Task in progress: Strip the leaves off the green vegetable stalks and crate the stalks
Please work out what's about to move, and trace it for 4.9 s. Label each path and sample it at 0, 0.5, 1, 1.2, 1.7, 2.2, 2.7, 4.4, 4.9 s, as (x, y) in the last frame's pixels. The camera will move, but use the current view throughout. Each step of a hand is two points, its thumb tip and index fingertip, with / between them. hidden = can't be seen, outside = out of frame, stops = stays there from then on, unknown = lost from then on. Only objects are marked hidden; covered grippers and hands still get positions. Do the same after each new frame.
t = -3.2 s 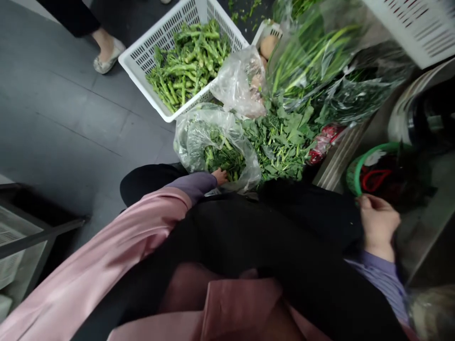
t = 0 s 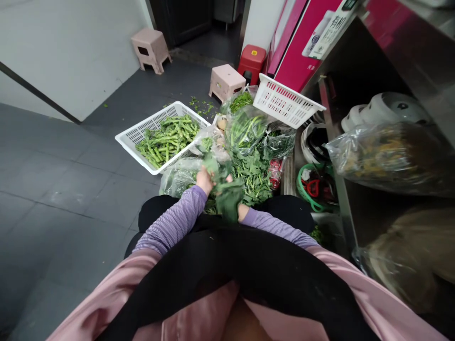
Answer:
green vegetable stalk: (209, 161) (219, 158) (214, 150) (215, 153) (226, 154) (228, 160) (234, 161) hidden hidden
left hand: (208, 166)/(216, 170) (215, 164)/(220, 174) (213, 159)/(219, 173) (214, 160)/(219, 172) (220, 165)/(221, 176) (225, 169)/(225, 178) (228, 169)/(230, 182) unknown
right hand: (221, 179)/(222, 177) (232, 149)/(234, 149) (229, 181)/(234, 183) (245, 164)/(251, 166) (217, 181)/(222, 185) (230, 152)/(233, 155) (244, 155)/(247, 153) (237, 155)/(237, 157) (241, 160)/(242, 160)

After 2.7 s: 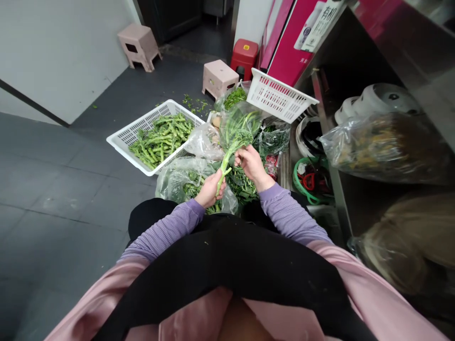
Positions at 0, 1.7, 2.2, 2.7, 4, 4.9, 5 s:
green vegetable stalk: hidden hidden hidden hidden (211, 158) (215, 161) (220, 163)
right hand: (237, 153)/(240, 151) (230, 153)/(231, 155) (235, 158)/(236, 158) (237, 160)/(242, 168) unknown

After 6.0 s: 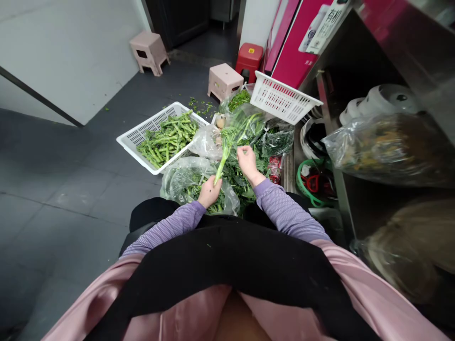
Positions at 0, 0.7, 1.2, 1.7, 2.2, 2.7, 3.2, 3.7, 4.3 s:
green vegetable stalk: (223, 159) (210, 171) (232, 173) (227, 170) (241, 161) (239, 164) (228, 152) (230, 150) (235, 164)
left hand: (220, 180)/(219, 184) (215, 185)/(216, 190) (241, 194)/(237, 196) (241, 189)/(238, 191) (238, 184)/(237, 181) (230, 185)/(228, 184) (235, 175)/(234, 179) (238, 176)/(235, 181) (230, 189)/(236, 199)
right hand: (237, 145)/(237, 151) (221, 186)/(223, 183) (236, 191)/(241, 186) (247, 179)/(250, 185) (258, 149)/(259, 155) (248, 150)/(253, 158) (235, 168)/(236, 169) (237, 170)/(240, 173) (252, 146)/(252, 151)

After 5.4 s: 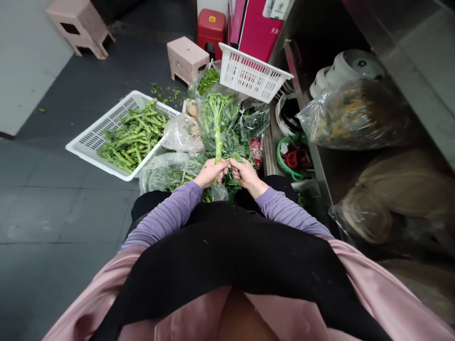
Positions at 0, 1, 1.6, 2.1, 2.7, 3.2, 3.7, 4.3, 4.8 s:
green vegetable stalk: hidden hidden hidden hidden (219, 172) (219, 154) (203, 152) (205, 151) (208, 150)

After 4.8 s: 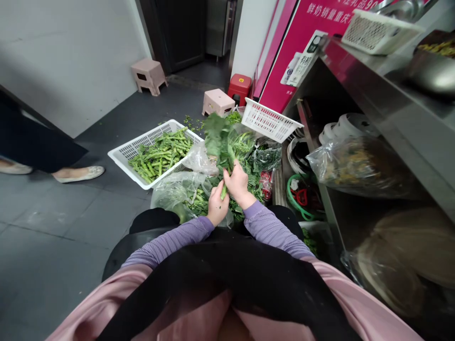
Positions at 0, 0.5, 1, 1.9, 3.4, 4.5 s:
right hand: (225, 169)/(231, 159) (222, 184)/(222, 184) (229, 153)/(228, 159) (237, 156)/(239, 159) (238, 167)/(241, 166) (245, 163)/(249, 164)

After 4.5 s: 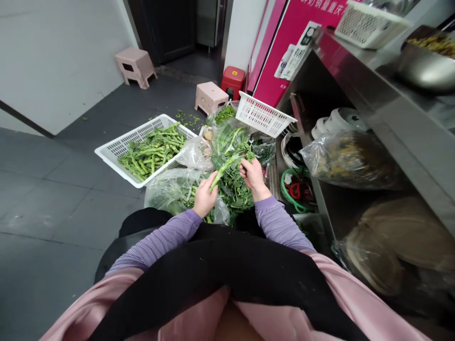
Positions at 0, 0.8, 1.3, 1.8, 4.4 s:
green vegetable stalk: (224, 169) (239, 183) (223, 178) hidden hidden
left hand: (216, 187)/(217, 172) (222, 199)/(235, 194) (220, 189)/(223, 184) (202, 139)/(202, 142) (196, 214)/(197, 215)
right hand: (240, 158)/(244, 159) (249, 159)/(249, 163) (232, 162)/(236, 166) (226, 152)/(228, 156) unknown

